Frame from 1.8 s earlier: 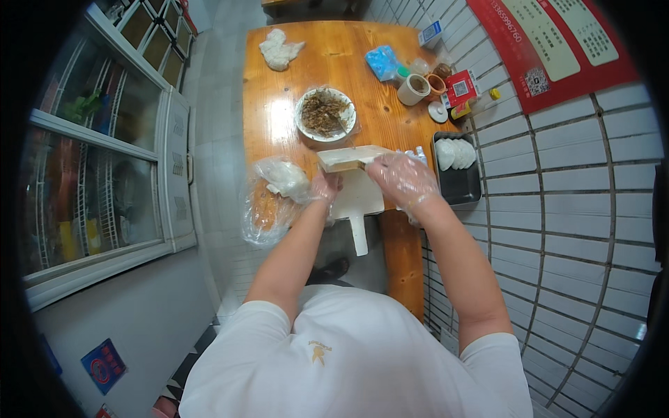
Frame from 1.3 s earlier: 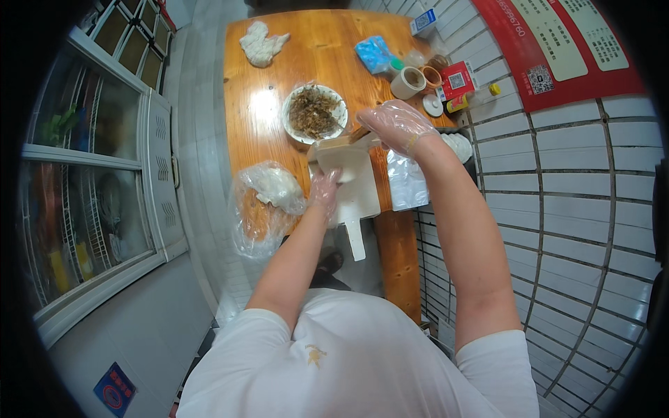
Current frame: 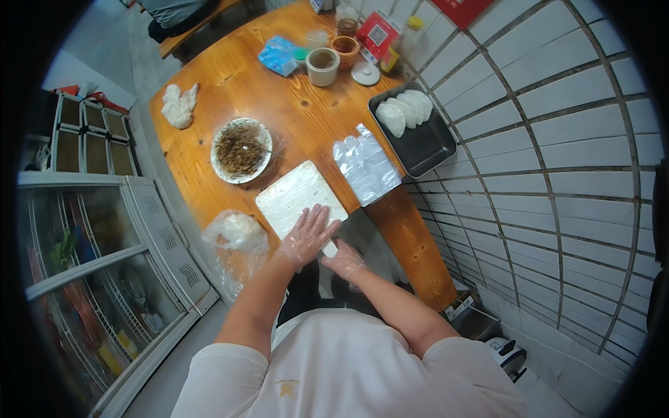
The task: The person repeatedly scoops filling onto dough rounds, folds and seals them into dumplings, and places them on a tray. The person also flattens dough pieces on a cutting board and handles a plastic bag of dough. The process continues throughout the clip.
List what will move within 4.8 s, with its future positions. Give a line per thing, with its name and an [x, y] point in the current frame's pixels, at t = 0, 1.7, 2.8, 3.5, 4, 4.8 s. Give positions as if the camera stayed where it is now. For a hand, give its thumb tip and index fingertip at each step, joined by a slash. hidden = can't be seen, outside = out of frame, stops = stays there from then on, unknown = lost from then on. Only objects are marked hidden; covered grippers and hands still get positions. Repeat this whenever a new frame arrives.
white dough piece (dumpling): hidden hidden [379, 203] [275, 232] [218, 245] [226, 248]
left hand: [320, 238]/[337, 220] [277, 205]/[277, 196] [326, 238]/[317, 220] [237, 236]/[246, 230] [194, 228]/[215, 214] [200, 241]/[220, 221]
right hand: [321, 259]/[334, 241] [334, 194]/[334, 193] [384, 193]/[377, 192] [296, 196]/[297, 197] [229, 244]/[233, 218] [252, 156]/[244, 150]

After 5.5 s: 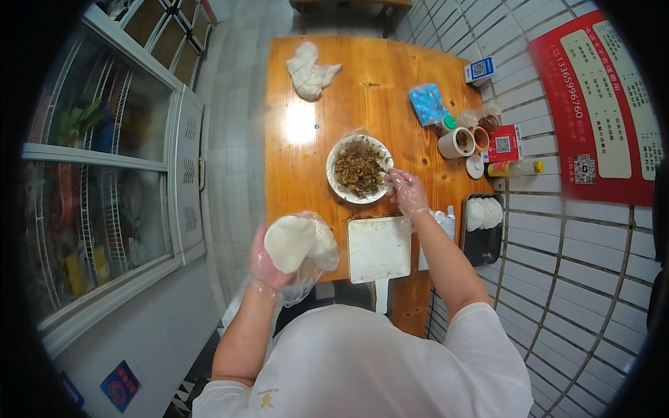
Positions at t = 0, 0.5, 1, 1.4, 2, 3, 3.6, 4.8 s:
white dough piece (dumpling): [290, 242] [309, 213] [337, 178] [359, 170] [355, 172] [334, 181] [332, 196] [317, 192]
metal spoon: [384, 170] [378, 182] [394, 163] [390, 169] [375, 183] [360, 174] hidden [378, 180]
scoop of brown filling: hidden hidden [376, 150] [366, 153] [356, 174] [333, 181] [335, 192] [320, 187]
left hand: [266, 225]/[293, 216] [286, 195]/[312, 188] [317, 162]/[339, 153] [342, 144]/[366, 135] [329, 154]/[355, 143] [310, 160]/[336, 151] [308, 169]/[337, 160] [284, 173]/[314, 153]
right hand: [390, 174]/[386, 171] [392, 176]/[384, 177] [419, 168]/[405, 164] [418, 176]/[401, 169] [384, 207]/[384, 192] [363, 192]/[367, 169] [356, 190]/[355, 185] [352, 235]/[340, 233]

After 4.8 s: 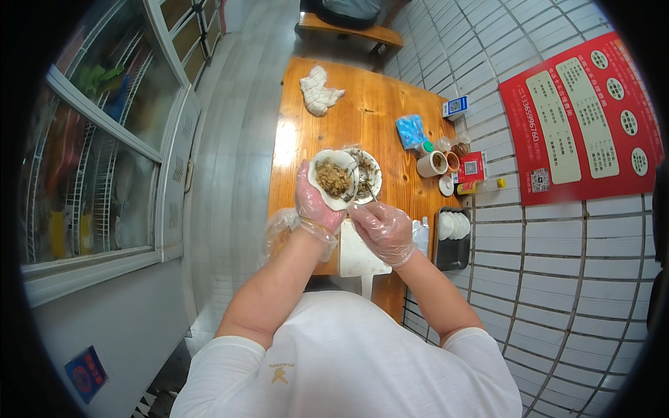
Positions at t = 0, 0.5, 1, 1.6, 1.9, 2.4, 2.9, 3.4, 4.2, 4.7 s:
white dough piece (dumpling): [333, 178] [331, 168] [348, 178] [357, 231] [417, 273] [473, 330] [460, 338] [437, 339] [436, 337] [432, 340]
scoop of brown filling: [332, 178] [332, 169] [329, 171] [351, 224] [412, 273] hidden hidden hidden hidden hidden
left hand: [304, 162]/[331, 150] [298, 150]/[331, 138] [303, 151]/[347, 145] [338, 183]/[375, 189] [397, 261]/[444, 225] [462, 350]/[480, 319] [467, 343]/[477, 304] [439, 331]/[460, 303] [428, 341]/[448, 309] [426, 345]/[439, 317]
right hand: [359, 214]/[353, 208] [345, 200]/[347, 193] [373, 171]/[369, 158] [375, 249]/[382, 229] [452, 274]/[434, 248] [494, 308]/[486, 296] [475, 329]/[469, 315] [447, 330]/[447, 324] [475, 361]/[454, 338] [465, 366]/[446, 340]

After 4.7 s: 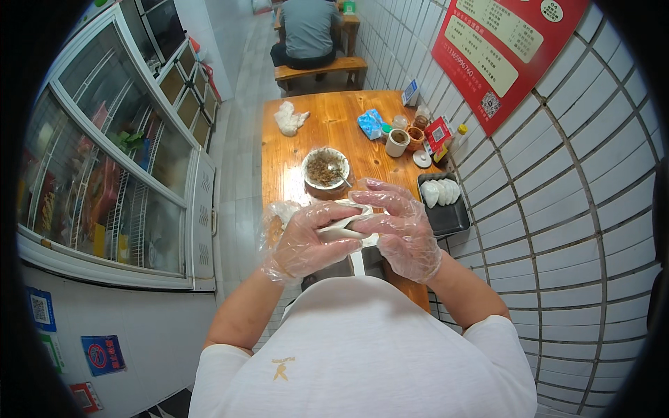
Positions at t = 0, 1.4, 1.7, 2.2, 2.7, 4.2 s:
white dough piece (dumpling): [343, 227] [347, 233] [342, 238] [336, 241] [341, 222] [349, 207]
left hand: [356, 247]/[360, 215] [340, 208]/[340, 211] [338, 211]/[337, 214] [332, 200]/[331, 217] [318, 206]/[325, 220] [331, 245]/[332, 231]
right hand: [379, 240]/[361, 226] [347, 237]/[345, 195] [344, 247]/[344, 201] [340, 254]/[343, 206] [351, 226]/[334, 210] [377, 200]/[355, 187]

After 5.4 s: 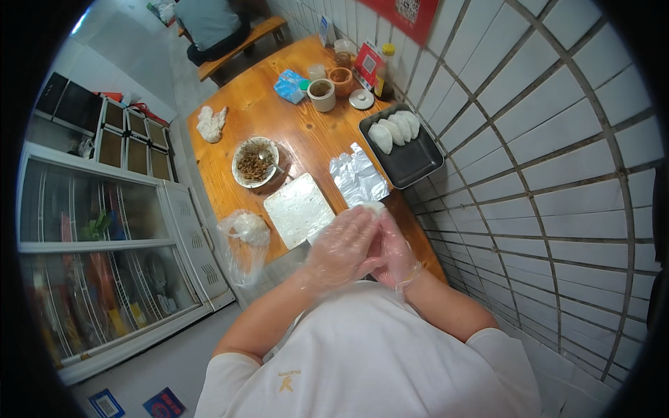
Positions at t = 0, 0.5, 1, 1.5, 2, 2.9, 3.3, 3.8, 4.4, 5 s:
white dough piece (dumpling): [371, 212] [361, 205] [379, 227] [369, 234] [363, 211] [429, 237] [386, 243] [352, 233] [372, 256] [354, 166]
small clear plastic bag: [359, 178] [363, 184] [364, 191] [363, 191] [360, 190] [393, 211] [399, 218] [310, 201] [340, 194] [347, 177]
left hand: [375, 250]/[369, 216] [345, 167]/[343, 163] [346, 164]/[345, 164] [343, 164]/[341, 164] [344, 164]/[341, 165] [376, 198]/[367, 197] [377, 211]/[370, 208] [268, 179]/[275, 172] [306, 178]/[298, 164] [316, 254]/[310, 227]
right hand: [375, 219]/[354, 217] [359, 211]/[362, 201] [370, 238]/[376, 218] [364, 238]/[373, 232] [356, 214]/[366, 209] [421, 240]/[426, 219] [396, 256]/[388, 231] [362, 244]/[352, 223] [378, 233]/[348, 226] [388, 156]/[352, 145]

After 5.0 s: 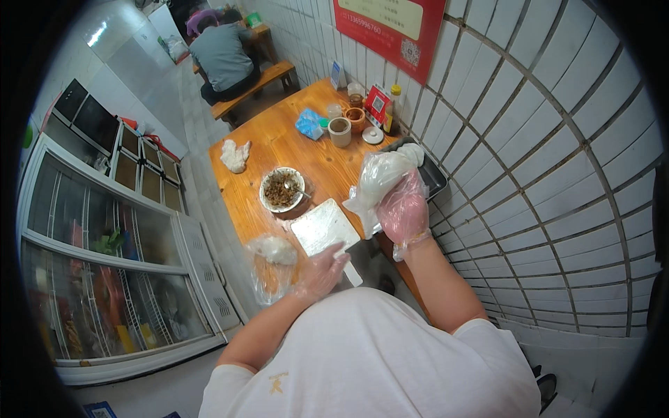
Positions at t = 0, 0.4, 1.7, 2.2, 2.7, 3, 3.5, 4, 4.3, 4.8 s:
white dough piece (dumpling): [385, 176] [372, 210] [379, 245] [419, 227] [415, 255] [429, 262] [388, 253] [404, 217] [425, 208] [384, 175]
small clear plastic bag: [377, 188] [372, 213] [384, 257] [404, 244] [409, 257] [427, 262] [385, 253] [404, 217] [425, 208] [384, 175]
left hand: [351, 259]/[342, 238] [349, 196]/[328, 164] [393, 233]/[388, 230] [368, 248]/[365, 242] [399, 252]/[398, 252] [422, 254]/[432, 249] [384, 243]/[385, 240] [384, 194]/[378, 189] [391, 182]/[388, 182] [357, 184]/[357, 182]
right hand: [410, 167]/[383, 159] [395, 195]/[370, 185] [400, 289]/[397, 263] [425, 241]/[433, 211] [410, 270]/[442, 236] [419, 268]/[429, 246] [400, 263]/[400, 250] [409, 219]/[407, 220] [427, 210]/[427, 211] [391, 183]/[395, 183]

